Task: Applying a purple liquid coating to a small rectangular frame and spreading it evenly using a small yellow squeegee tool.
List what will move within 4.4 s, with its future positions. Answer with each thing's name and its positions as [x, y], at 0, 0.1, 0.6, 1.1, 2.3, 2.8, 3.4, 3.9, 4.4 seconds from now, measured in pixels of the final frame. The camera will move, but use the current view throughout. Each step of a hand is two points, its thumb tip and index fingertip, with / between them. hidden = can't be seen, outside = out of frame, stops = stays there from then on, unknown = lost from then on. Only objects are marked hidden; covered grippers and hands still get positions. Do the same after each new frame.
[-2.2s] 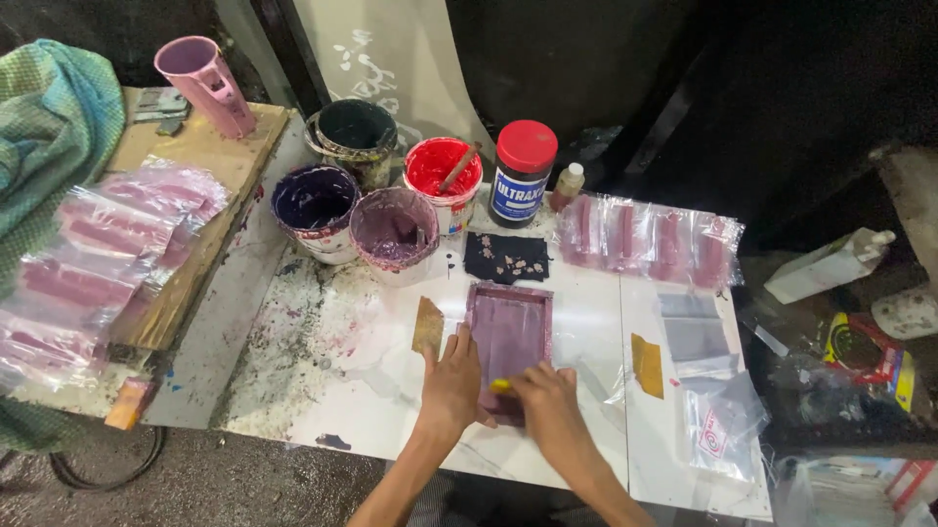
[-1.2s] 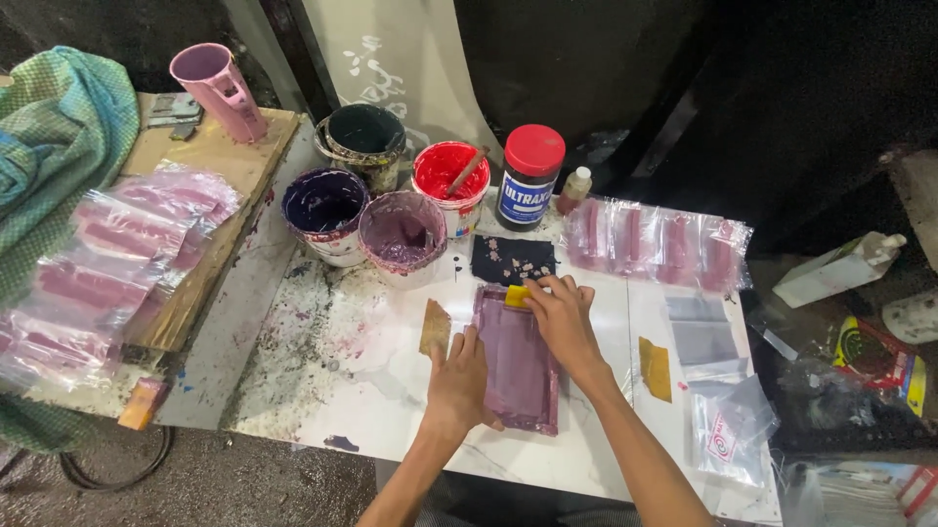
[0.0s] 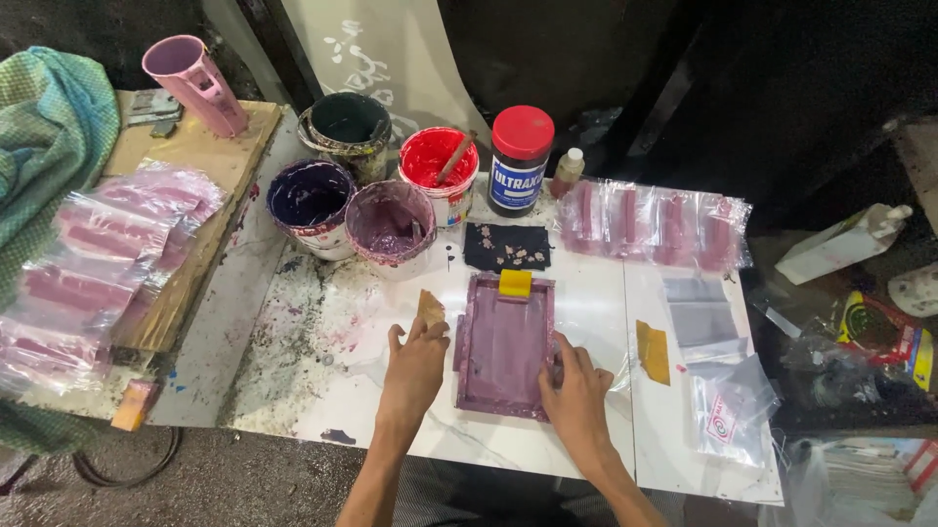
purple rectangular screen frame: [506, 346] [505, 345] [506, 347] [505, 346] [505, 347] [507, 348] [547, 352] [560, 355] [560, 356]
right hand: [543, 369]/[553, 334] [544, 370]/[552, 333] [543, 369]/[550, 334] [545, 369]/[550, 333] [544, 368]/[550, 332] [544, 365]/[554, 331] [587, 373]/[596, 339] [600, 377]/[611, 340] [598, 378]/[611, 343]

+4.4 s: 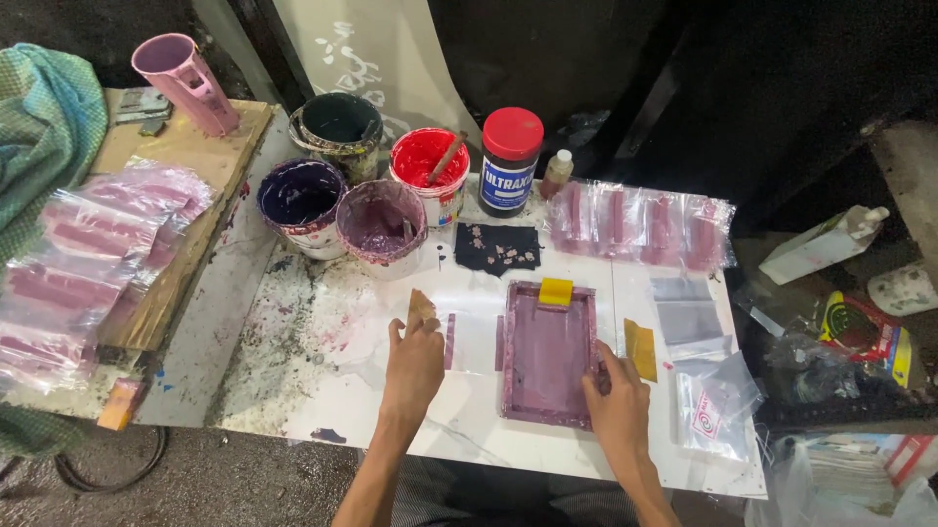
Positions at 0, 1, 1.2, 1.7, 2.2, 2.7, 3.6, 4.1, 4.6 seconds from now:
small yellow squeegee: [555, 293] [555, 293] [555, 293] [555, 293] [555, 298] [554, 375] [551, 351] [558, 332] [541, 302]
left hand: [418, 351]/[434, 358] [422, 345]/[441, 341] [453, 354]/[482, 333] [544, 420]/[510, 343] [531, 428]/[513, 337] [528, 426]/[513, 348] [530, 425]/[513, 355] stops
right hand: [587, 376]/[600, 341] [620, 362]/[613, 338] [633, 354]/[629, 324] [576, 296]/[572, 277] [558, 301]/[553, 292] [560, 396]/[551, 383] [572, 373]/[553, 354] [584, 348]/[556, 334] [554, 313]/[539, 301]

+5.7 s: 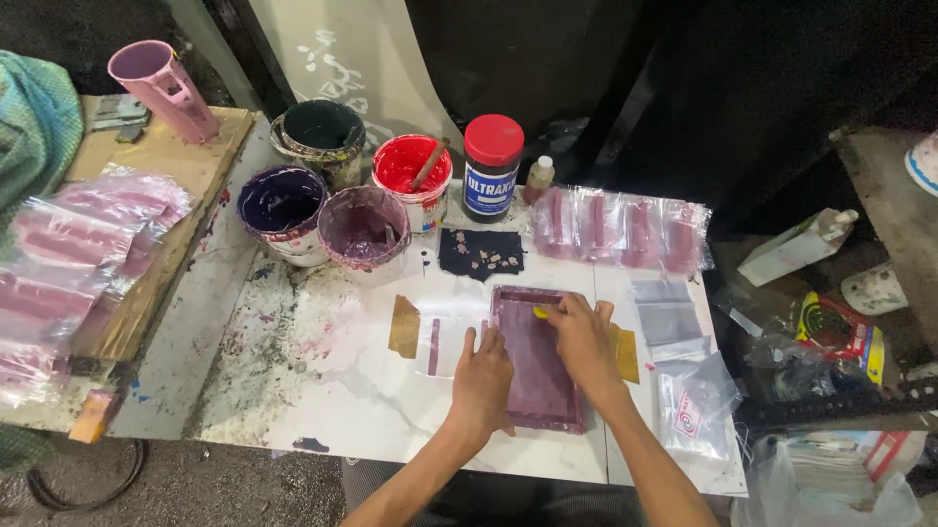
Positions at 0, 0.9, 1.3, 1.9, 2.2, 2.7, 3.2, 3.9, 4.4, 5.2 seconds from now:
small yellow squeegee: [544, 313] [537, 307] [534, 365] [535, 304] [532, 321] [533, 404] [544, 305] [534, 296] stops
left hand: [513, 434]/[496, 364] [512, 436]/[495, 366] [512, 434]/[499, 360] [511, 436]/[496, 368] [510, 435]/[498, 364] [513, 433]/[499, 363] [512, 434]/[496, 366] [514, 433]/[502, 355] [514, 435]/[501, 351] [450, 371]/[460, 364]
right hand: [567, 328]/[542, 310] [545, 314]/[535, 310] [554, 389]/[533, 368] [560, 321]/[534, 306] [550, 329]/[528, 315] [565, 417]/[531, 402] [554, 309]/[545, 308] [543, 297]/[531, 282] [546, 299]/[541, 278] [575, 376]/[583, 348]

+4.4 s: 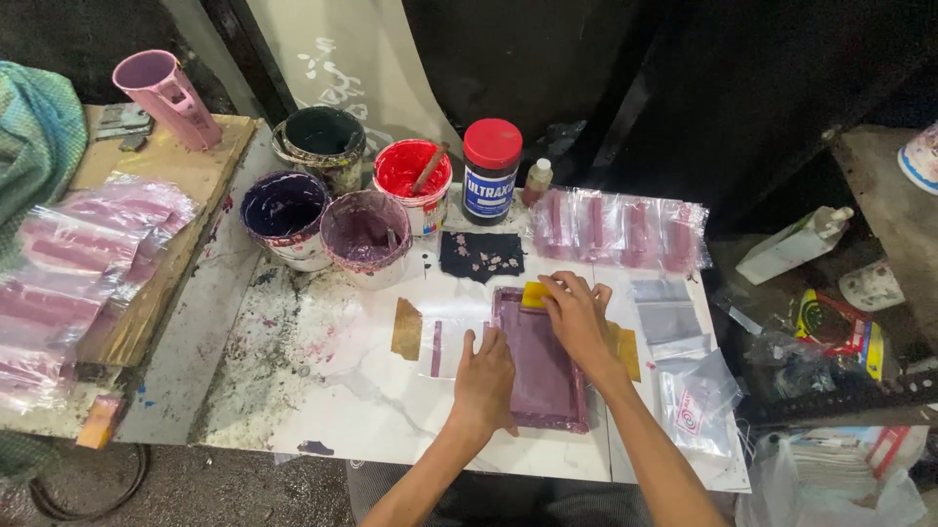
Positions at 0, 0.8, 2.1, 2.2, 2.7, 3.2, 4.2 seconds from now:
purple rectangular screen frame: [539, 359] [537, 358] [536, 355] [536, 355] [536, 355] [538, 356] [586, 361]
left hand: [516, 435]/[502, 352] [452, 372]/[461, 366] [464, 366]/[467, 374] [464, 367]/[467, 375] [462, 367]/[467, 379] stops
right hand: [545, 299]/[540, 278] [575, 375]/[583, 347] [570, 387]/[582, 346] [571, 387]/[582, 346] [571, 385]/[581, 346] [574, 386]/[585, 345] [628, 391]/[638, 353]

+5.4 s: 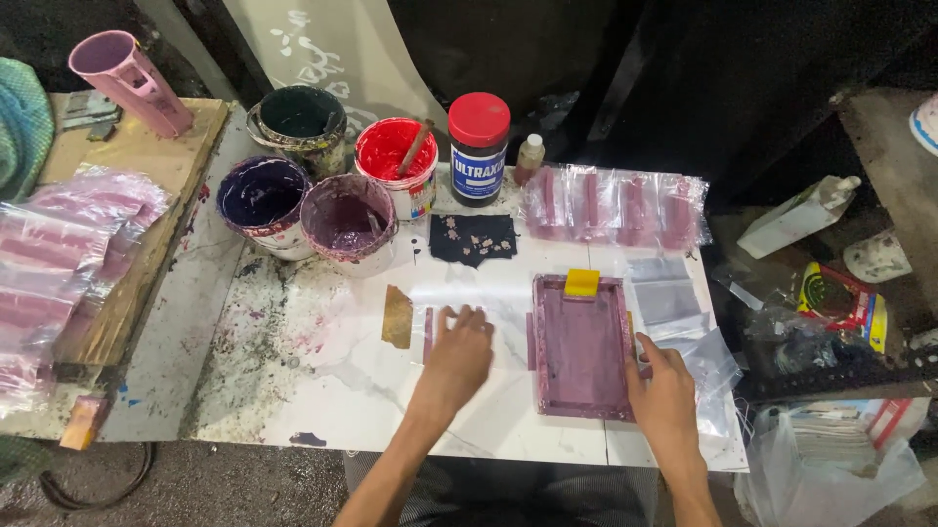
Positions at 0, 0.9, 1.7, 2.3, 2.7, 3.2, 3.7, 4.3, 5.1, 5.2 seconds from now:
small yellow squeegee: [580, 283] [580, 283] [580, 283] [580, 283] [581, 281] [581, 318] [599, 327] [578, 306] [590, 327] [586, 306]
left hand: [468, 345]/[484, 336] [547, 413]/[555, 336] [555, 418]/[542, 337] [554, 419]/[544, 338] [562, 418]/[547, 343] [561, 419]/[542, 358] stops
right hand: [632, 362]/[638, 332] [627, 364]/[633, 334] [625, 357]/[633, 328] [627, 348]/[639, 322] [598, 290]/[590, 261] [612, 340]/[588, 319] [624, 342]/[597, 325] [611, 320]/[586, 317] [610, 331]/[592, 330] [598, 314]/[590, 314]

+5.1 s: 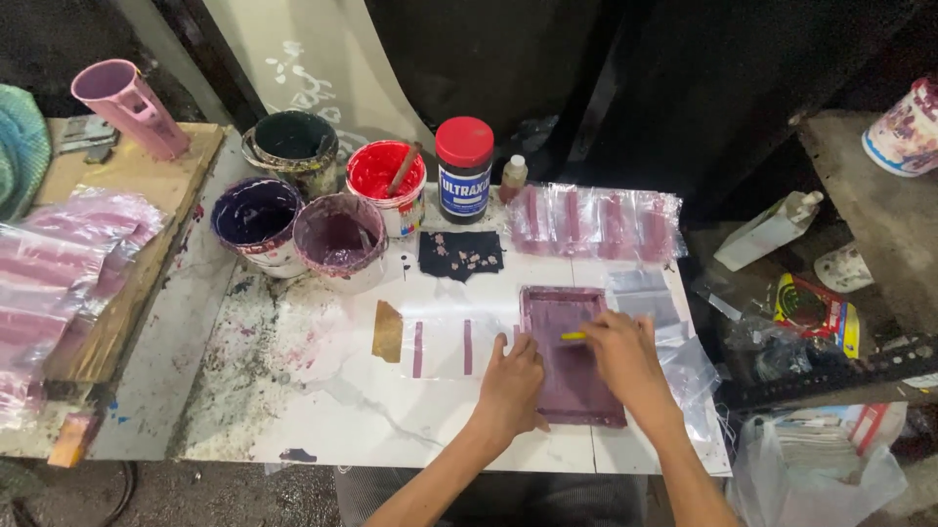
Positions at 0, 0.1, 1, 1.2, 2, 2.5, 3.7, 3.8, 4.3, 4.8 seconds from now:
small yellow squeegee: [575, 335] [571, 315] [562, 374] [568, 402] [575, 340] [586, 355] [583, 349] [576, 327] [566, 347] [579, 359]
right hand: [593, 339]/[577, 338] [582, 323]/[575, 323] [596, 388]/[567, 372] [609, 413]/[573, 398] [597, 352]/[573, 337] [612, 366]/[584, 358] [599, 357]/[583, 352] [589, 334]/[576, 329] [592, 359]/[571, 347] [605, 372]/[575, 360]

